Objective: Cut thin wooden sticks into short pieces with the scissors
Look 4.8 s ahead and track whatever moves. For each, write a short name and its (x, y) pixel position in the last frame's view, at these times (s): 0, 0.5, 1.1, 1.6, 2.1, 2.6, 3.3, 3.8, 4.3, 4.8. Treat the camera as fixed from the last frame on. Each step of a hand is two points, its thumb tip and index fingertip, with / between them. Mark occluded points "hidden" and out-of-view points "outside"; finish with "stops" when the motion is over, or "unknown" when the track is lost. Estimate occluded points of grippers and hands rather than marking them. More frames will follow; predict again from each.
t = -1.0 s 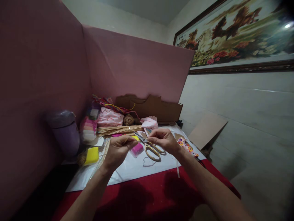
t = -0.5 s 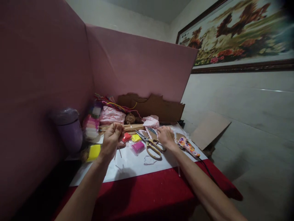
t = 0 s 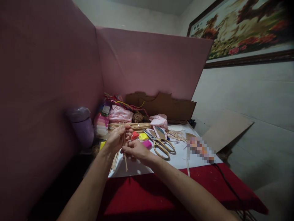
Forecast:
medium-length wooden stick: (125, 153) (146, 137) (166, 122) (161, 125) hidden hidden (149, 129) (150, 129) (150, 129) (157, 127)
medium-length wooden stick: (122, 141) (115, 151) hidden hidden hidden hidden hidden hidden hidden hidden
left hand: (129, 127)/(129, 128) (118, 135)/(122, 132) (124, 136)/(126, 133) (136, 131)/(136, 133) (142, 130)/(141, 131) (141, 130)/(141, 131) (139, 129)/(140, 129) (144, 130)/(143, 131) (139, 129)/(140, 129) (142, 131)/(142, 131)
right hand: (120, 147)/(122, 154) (143, 137)/(144, 144) (164, 125)/(159, 129) (161, 130)/(159, 133) (150, 135)/(152, 137) (152, 135)/(153, 135) (153, 134)/(153, 135) (153, 134)/(153, 135) (153, 134)/(153, 135) (157, 130)/(157, 134)

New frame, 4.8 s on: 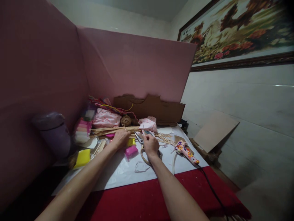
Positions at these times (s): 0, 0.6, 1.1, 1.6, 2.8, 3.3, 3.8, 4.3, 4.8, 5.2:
medium-length wooden stick: (144, 131) (159, 131) (155, 131) (154, 132) (124, 143) (118, 144) (117, 146) (116, 143) (117, 147) (115, 148)
long thin wooden stick: hidden (145, 126) (125, 136) (106, 146) (118, 126) (126, 124) (119, 130) (119, 129) (118, 130) (113, 131)
long thin wooden stick: hidden (147, 125) (132, 128) (120, 131) hidden hidden hidden hidden hidden hidden
left hand: (128, 136)/(129, 136) (147, 126)/(149, 127) unknown
right hand: (144, 135)/(144, 139) (154, 130)/(149, 137) (152, 130)/(148, 137) (151, 131)/(147, 138) (124, 152)/(123, 156) (122, 154)/(122, 158) (122, 157)/(121, 160) (121, 158)/(121, 161) (118, 162)/(117, 164) (119, 161)/(117, 165)

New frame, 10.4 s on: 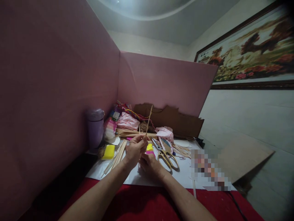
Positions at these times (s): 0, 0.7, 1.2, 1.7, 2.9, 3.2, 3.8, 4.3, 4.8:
right hand: (140, 160)/(143, 164) (140, 160)/(143, 163) (140, 160)/(143, 164) (140, 159)/(142, 164) (140, 160)/(143, 163) (140, 160)/(143, 163) (140, 160)/(142, 163) (142, 161)/(142, 161) (165, 160)/(163, 152)

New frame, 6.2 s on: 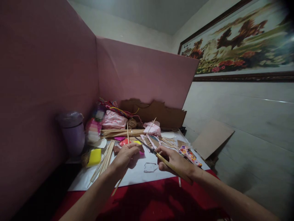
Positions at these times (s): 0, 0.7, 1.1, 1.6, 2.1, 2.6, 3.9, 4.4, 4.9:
gold-handled scissors: (158, 157) (157, 155) (158, 156) (159, 159) (159, 162) (160, 163) (161, 164) (159, 164) (164, 154)
long thin wooden stick: (136, 150) (135, 150) (135, 151) (136, 150) (135, 147) (135, 156) (138, 157) (138, 154) (129, 145)
left hand: (143, 149)/(141, 152) (142, 148)/(139, 151) (142, 148)/(141, 151) (142, 146)/(140, 152) (138, 147)/(137, 154) (144, 152)/(136, 155) (144, 153)/(137, 158) (143, 149)/(135, 156) (134, 139)/(131, 144)
right hand: (155, 167)/(156, 158) (154, 163)/(154, 156) (153, 164)/(154, 158) (152, 168)/(157, 161) (150, 172)/(158, 163) (153, 178)/(157, 163) (156, 184)/(157, 163) (153, 181)/(157, 162) (157, 158)/(160, 152)

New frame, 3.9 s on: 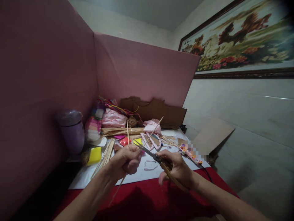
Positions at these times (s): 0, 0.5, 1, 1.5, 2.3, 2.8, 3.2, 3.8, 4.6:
gold-handled scissors: (160, 162) (159, 162) (164, 152) (151, 145) stops
medium-length wooden stick: hidden hidden (122, 168) (122, 170) (117, 162) (123, 157) (124, 158) (122, 157) (122, 156)
long thin wooden stick: (137, 155) (137, 152) (128, 143) (132, 147) (138, 152) (142, 152) stops
left hand: (144, 152)/(137, 156) (143, 148)/(134, 154) (133, 137)/(131, 142) (138, 139)/(140, 141) (142, 151)/(144, 152) (144, 154)/(147, 151) stops
right hand: (155, 182)/(157, 161) (153, 179)/(156, 160) (156, 156)/(160, 150) (152, 148)/(154, 146) (151, 148)/(150, 143) (157, 150)/(152, 149) (159, 152)/(154, 151) (159, 153)/(154, 152) (156, 154)/(152, 151)

